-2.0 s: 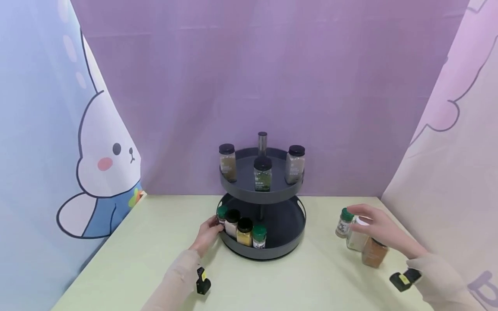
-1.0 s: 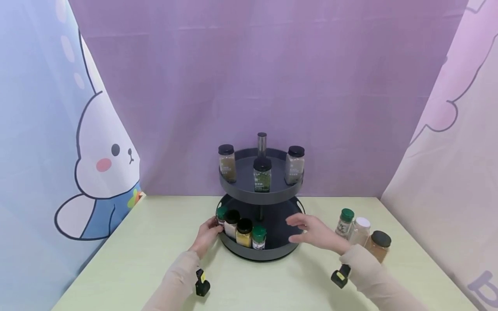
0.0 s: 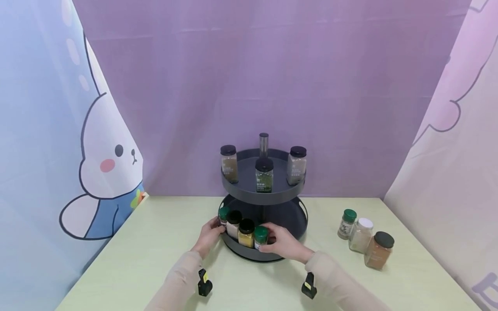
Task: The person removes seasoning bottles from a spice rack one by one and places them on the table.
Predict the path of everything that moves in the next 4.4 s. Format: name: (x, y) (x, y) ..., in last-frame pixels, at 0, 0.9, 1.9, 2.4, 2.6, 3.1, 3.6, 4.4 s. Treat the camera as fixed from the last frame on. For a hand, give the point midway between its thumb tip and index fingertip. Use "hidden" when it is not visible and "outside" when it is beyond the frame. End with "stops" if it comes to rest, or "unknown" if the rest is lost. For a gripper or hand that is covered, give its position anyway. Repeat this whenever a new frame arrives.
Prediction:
small green-capped spice bottle: (261, 238) (263, 237) (297, 218) (323, 219) (327, 222) (330, 229) stops
right hand: (256, 239) (257, 238) (294, 213) (320, 214) (324, 218) (329, 226) stops

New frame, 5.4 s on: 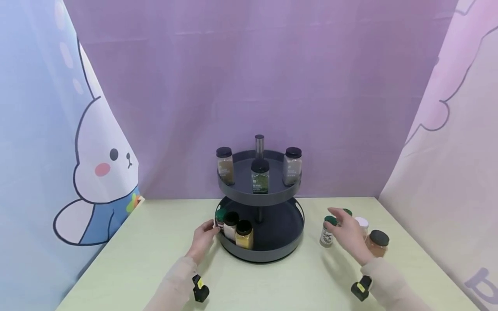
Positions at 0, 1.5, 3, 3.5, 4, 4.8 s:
small green-capped bottle of reddish spice: (221, 219) (221, 220) (207, 204) (185, 213) (183, 217) (182, 219)
left hand: (213, 224) (216, 214) (205, 200) (184, 210) (182, 214) (180, 216)
right hand: (326, 216) (299, 227) stops

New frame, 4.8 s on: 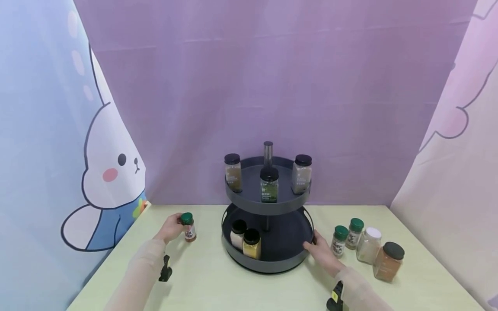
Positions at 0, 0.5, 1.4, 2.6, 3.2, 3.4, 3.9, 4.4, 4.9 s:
left hand: (187, 223) (188, 223) (188, 214) (239, 235) (240, 235) (240, 235) (240, 235) (239, 233) (238, 225)

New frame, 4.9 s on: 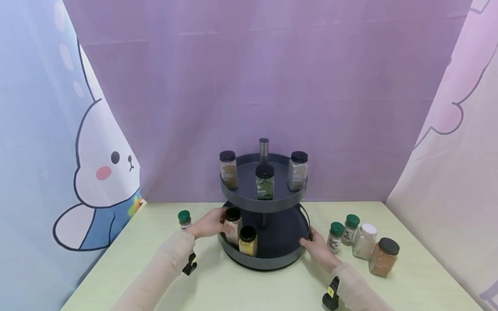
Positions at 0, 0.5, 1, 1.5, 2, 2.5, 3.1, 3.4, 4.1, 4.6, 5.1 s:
black-lidded jar of white seasoning: (233, 225) (227, 219) (213, 219) (192, 225) (178, 232) (173, 235) (167, 238) stops
left hand: (234, 223) (229, 212) (215, 214) (193, 222) (179, 228) unknown

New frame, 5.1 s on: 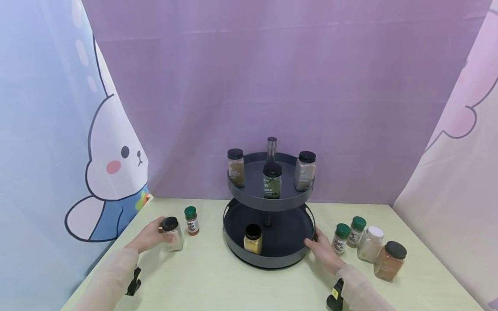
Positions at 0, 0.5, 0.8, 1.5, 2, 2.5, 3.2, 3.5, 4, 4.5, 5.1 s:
black-lidded jar of yellow seasoning: (253, 239) (253, 239) (253, 239) (253, 239) (253, 239) (253, 239) (253, 239) (253, 239) (252, 237) (249, 231) (239, 227)
left hand: (171, 231) (171, 212) (182, 206) (233, 223) (251, 235) (254, 241) (254, 241) (254, 242) (254, 238) (253, 229) (240, 227)

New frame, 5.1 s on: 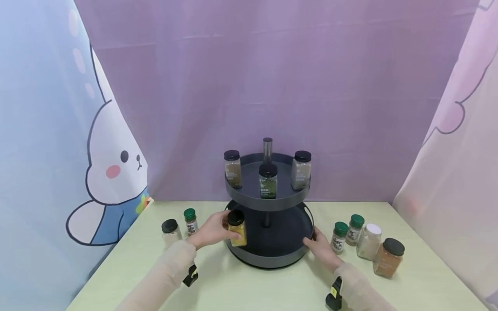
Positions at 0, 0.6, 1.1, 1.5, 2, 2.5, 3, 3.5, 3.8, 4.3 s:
black-lidded jar of yellow seasoning: (237, 228) (214, 232) (190, 243) (178, 251) (156, 258) (147, 261) stops
left hand: (239, 228) (216, 232) (191, 241) (178, 247) (158, 257) (147, 260) (145, 261) (144, 261) (145, 260) (144, 255)

